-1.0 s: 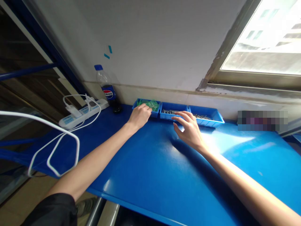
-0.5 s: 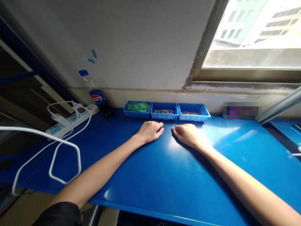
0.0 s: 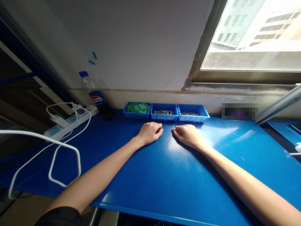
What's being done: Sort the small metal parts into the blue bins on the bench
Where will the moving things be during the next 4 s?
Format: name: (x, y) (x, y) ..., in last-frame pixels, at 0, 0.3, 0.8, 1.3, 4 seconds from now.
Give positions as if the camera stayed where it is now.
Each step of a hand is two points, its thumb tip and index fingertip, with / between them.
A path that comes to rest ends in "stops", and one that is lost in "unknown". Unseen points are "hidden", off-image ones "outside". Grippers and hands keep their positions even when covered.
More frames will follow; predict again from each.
left hand: (162, 130)/(158, 133) (162, 130)/(157, 133) (162, 129)/(158, 133) (160, 119)/(166, 114) (170, 129)/(170, 125)
right hand: (173, 130)/(180, 137) (174, 130)/(180, 137) (173, 130)/(179, 136) (174, 129)/(179, 135) (178, 123)/(180, 126)

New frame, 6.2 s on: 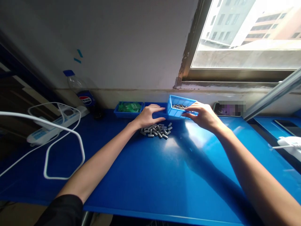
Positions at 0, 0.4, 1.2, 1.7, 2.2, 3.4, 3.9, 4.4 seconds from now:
blue plastic bin: (182, 107) (156, 109) (142, 112) (150, 116) (157, 115) (185, 112) stops
right hand: (182, 114)/(181, 114) (159, 118)/(157, 116) (164, 125)/(167, 120) (166, 119)/(168, 115) (170, 115)/(172, 109) (187, 117)/(183, 114) (173, 141)/(175, 137) (166, 135)/(169, 134)

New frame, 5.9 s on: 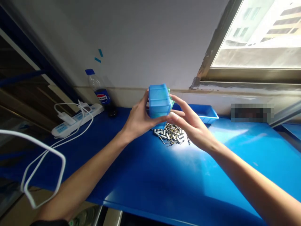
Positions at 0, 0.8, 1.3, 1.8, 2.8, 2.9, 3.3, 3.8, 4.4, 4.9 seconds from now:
blue plastic bin: (159, 104) (173, 116) (139, 112) (137, 103) (144, 110) stops
left hand: (170, 118)/(157, 91) (180, 128)/(172, 102) (142, 106)/(141, 104) unknown

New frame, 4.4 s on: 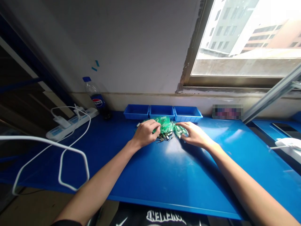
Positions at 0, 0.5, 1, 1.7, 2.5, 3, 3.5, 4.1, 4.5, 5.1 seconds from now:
small green parts bag: (180, 131) (178, 121) (162, 121) (135, 110) (135, 110) hidden hidden hidden hidden hidden
small green parts bag: hidden hidden hidden (178, 129) (167, 126) (137, 110) (136, 112) hidden hidden hidden
small green parts bag: hidden hidden hidden hidden hidden hidden (152, 123) (159, 121) (168, 125) (137, 112)
left hand: (159, 127)/(161, 129) (166, 127)/(166, 126) (165, 125)/(160, 133) (152, 111)/(155, 121) (167, 127)/(163, 133) (143, 111)/(142, 114) (148, 126)/(152, 115) (157, 118)/(156, 111) (170, 130)/(168, 134) (150, 114)/(151, 116)
right hand: (184, 135)/(175, 125) (178, 125)/(179, 120) (176, 123)/(175, 125) (180, 129)/(176, 124) (171, 127)/(173, 125) (173, 126)/(173, 126) (174, 127)/(172, 125) (172, 127)/(173, 120) (171, 126)/(170, 127) (175, 123)/(174, 123)

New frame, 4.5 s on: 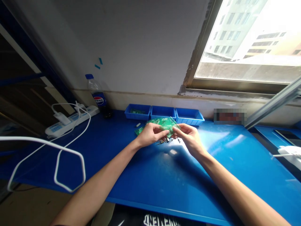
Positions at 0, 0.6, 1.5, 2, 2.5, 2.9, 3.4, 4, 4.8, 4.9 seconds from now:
small green parts bag: (169, 127) (139, 112) hidden hidden hidden hidden hidden hidden hidden hidden
small green parts bag: hidden hidden hidden (147, 125) (147, 122) (147, 116) (165, 130) (148, 110) (140, 112) hidden
left hand: (171, 132)/(169, 136) (151, 114)/(152, 117) (147, 123)/(151, 117) (147, 126)/(151, 117) (145, 120)/(149, 115) (145, 115)/(148, 111) (166, 127)/(165, 124) (149, 111)/(150, 117) (141, 128)/(145, 125) (142, 123)/(145, 121)

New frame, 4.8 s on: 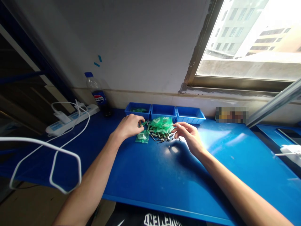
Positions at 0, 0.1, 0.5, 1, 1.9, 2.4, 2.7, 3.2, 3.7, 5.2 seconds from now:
small green parts bag: (141, 124) (142, 122) (166, 128) (157, 113) (140, 109) hidden hidden hidden hidden hidden
small green parts bag: (142, 137) (142, 137) (142, 137) (142, 137) (142, 137) (142, 137) (142, 137) (142, 137) (144, 132) (155, 118)
small metal cylinder: hidden hidden hidden hidden (157, 118) (168, 128) (169, 129) (179, 122) hidden hidden
left hand: (141, 127)/(145, 123) (142, 122)/(145, 119) (166, 125)/(165, 121) (158, 115)/(156, 122) (157, 120)/(156, 119) (170, 134)/(165, 129) (169, 132)/(165, 130) (155, 133)/(151, 128) (143, 139)/(145, 131) (154, 113)/(152, 119)
right hand: (177, 125)/(173, 127) (176, 126)/(173, 127) (171, 130)/(170, 132) (174, 126)/(172, 127) (173, 128)/(172, 128) (170, 132)/(168, 128) (171, 130)/(171, 128) (179, 124)/(178, 120) (179, 122)/(178, 117) (176, 123)/(174, 123)

